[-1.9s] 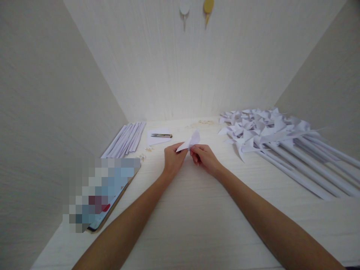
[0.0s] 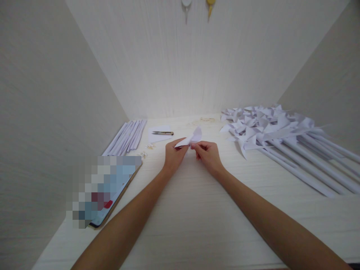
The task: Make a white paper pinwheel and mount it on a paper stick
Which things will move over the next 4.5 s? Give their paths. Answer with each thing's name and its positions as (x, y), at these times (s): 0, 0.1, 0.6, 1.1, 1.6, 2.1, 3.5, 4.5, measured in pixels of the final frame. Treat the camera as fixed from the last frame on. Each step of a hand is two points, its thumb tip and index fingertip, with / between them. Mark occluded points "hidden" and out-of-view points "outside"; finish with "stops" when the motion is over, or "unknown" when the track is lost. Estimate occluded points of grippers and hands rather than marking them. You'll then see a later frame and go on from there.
white paper pinwheel head: (190, 140) (190, 140) (192, 142) (192, 143) (193, 143) (194, 140) (194, 140) (198, 138)
right hand: (191, 144)/(192, 151) (191, 144)/(197, 147) (191, 147)/(192, 144) (192, 147)/(192, 145) (192, 146)/(192, 143) (198, 141)/(198, 140) (194, 144)/(194, 140) (198, 141)/(198, 139)

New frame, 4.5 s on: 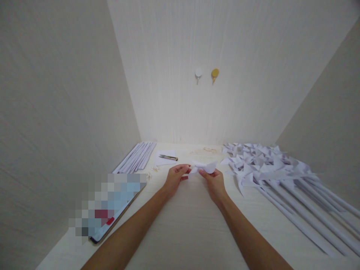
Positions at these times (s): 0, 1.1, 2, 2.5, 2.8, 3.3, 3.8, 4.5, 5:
white paper pinwheel head: (199, 168) (201, 168) (212, 167) (208, 166) (206, 168) (206, 166) (204, 167) stops
white rolled paper stick: hidden hidden (185, 184) (185, 202) (183, 203) (182, 205) stops
left hand: (188, 166)/(190, 167) (152, 154)/(150, 152) (191, 172)/(191, 172) (196, 180)/(202, 190) (194, 179)/(201, 182) (196, 181)/(199, 177) (196, 183)/(198, 177) stops
right hand: (199, 170)/(199, 168) (198, 170)/(198, 167) (212, 169)/(210, 168) (208, 168)/(207, 167) (206, 169)/(204, 168) (204, 168)/(205, 168) (204, 169)/(205, 167) stops

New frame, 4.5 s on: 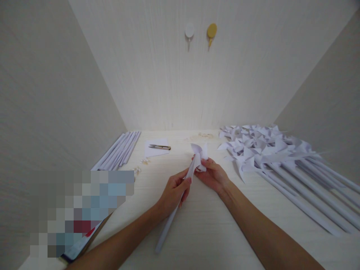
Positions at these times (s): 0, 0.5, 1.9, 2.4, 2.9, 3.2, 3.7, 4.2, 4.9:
white paper pinwheel head: (198, 157) (198, 156) (172, 134) (169, 135) (164, 132) (158, 140) (232, 124) outside (353, 160)
white rolled paper stick: (177, 203) (176, 203) (181, 172) (179, 171) (180, 159) (177, 161) (261, 158) outside outside
left hand: (193, 177)/(196, 166) (194, 177)/(196, 167) (185, 166)/(184, 162) (184, 165)/(183, 161) (175, 159)/(178, 161) (176, 163)/(178, 162) (177, 167)/(180, 165) (181, 167)/(182, 167) (181, 169)/(183, 167)
right hand: (200, 160)/(198, 158) (201, 161)/(198, 158) (180, 179)/(189, 182) (179, 179)/(187, 179) (185, 170)/(186, 166) (187, 171)/(185, 172) (263, 169)/(264, 172) outside outside

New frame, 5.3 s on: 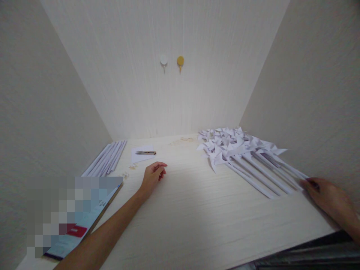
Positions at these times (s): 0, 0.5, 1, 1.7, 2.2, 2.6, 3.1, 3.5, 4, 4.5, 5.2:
small metal thread snips: (146, 153) (146, 153) (146, 153) (146, 153) (148, 151) (152, 151) (167, 147) stops
left hand: (164, 168)/(167, 167) (165, 167)/(167, 167) (164, 167)/(167, 167) (157, 158)/(157, 165) (143, 155)/(144, 157) (148, 158)/(147, 159) (147, 159)/(146, 158) (147, 158)/(145, 158) (146, 158)/(147, 157) (147, 158)/(146, 157) (145, 152)/(144, 155)
right hand: (299, 183)/(301, 186) (304, 171)/(299, 173) (175, 165)/(177, 171) (168, 160)/(170, 168) (147, 154)/(149, 151) (153, 152)/(154, 151) (169, 148)/(171, 148) (168, 148)/(171, 148) (152, 159)/(155, 156) (151, 161)/(151, 153) (151, 163)/(147, 160)

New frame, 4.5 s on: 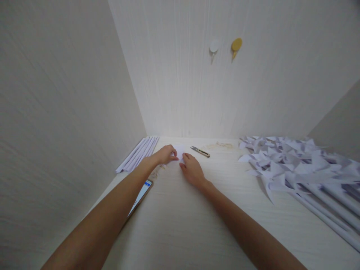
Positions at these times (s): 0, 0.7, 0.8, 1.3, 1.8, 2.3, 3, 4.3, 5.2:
white paper square: (178, 155) (179, 154) (178, 152) (203, 153) (214, 189) (212, 185) (214, 183) (215, 174) (206, 181)
left hand: (177, 159)/(176, 158) (176, 152)/(175, 155) (175, 149)/(174, 151) (192, 144)/(182, 150) (198, 174)/(191, 181) (194, 174)/(191, 180) (190, 172)/(191, 171) (192, 172)/(190, 175) (197, 172)/(196, 170)
right hand: (182, 163)/(182, 154) (182, 166)/(178, 161) (182, 166)/(178, 162) (216, 155)/(204, 156) (214, 188)/(213, 191) (227, 178)/(219, 175) (222, 186)/(219, 178) (223, 178)/(223, 181) (206, 191)/(212, 198)

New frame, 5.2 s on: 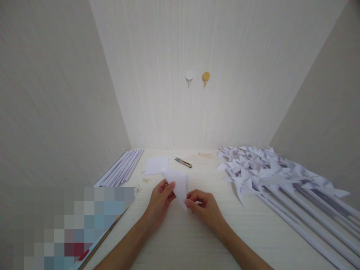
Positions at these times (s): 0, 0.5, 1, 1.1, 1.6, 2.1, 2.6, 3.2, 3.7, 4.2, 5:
white paper square: (178, 187) (187, 199) (188, 196) (187, 196) (197, 213) (199, 215) (198, 216) (199, 217) (199, 217) (201, 209) (191, 197)
left hand: (176, 182)/(177, 180) (189, 194)/(185, 191) (195, 200)/(189, 195) (195, 200)/(190, 198) (199, 225)/(198, 212) (202, 217)/(201, 213) (201, 214)/(201, 214) (203, 216)/(203, 216) (203, 217)/(203, 216) (200, 213)/(195, 214) (180, 191)/(180, 188)
right hand: (184, 200)/(190, 207) (191, 190)/(193, 198) (190, 192)/(193, 197) (189, 195)/(193, 198) (198, 185)/(198, 192) (200, 190)/(197, 190) (200, 186)/(199, 186) (202, 189)/(204, 189) (202, 188)/(203, 190) (207, 183)/(207, 184) (208, 182)/(209, 189)

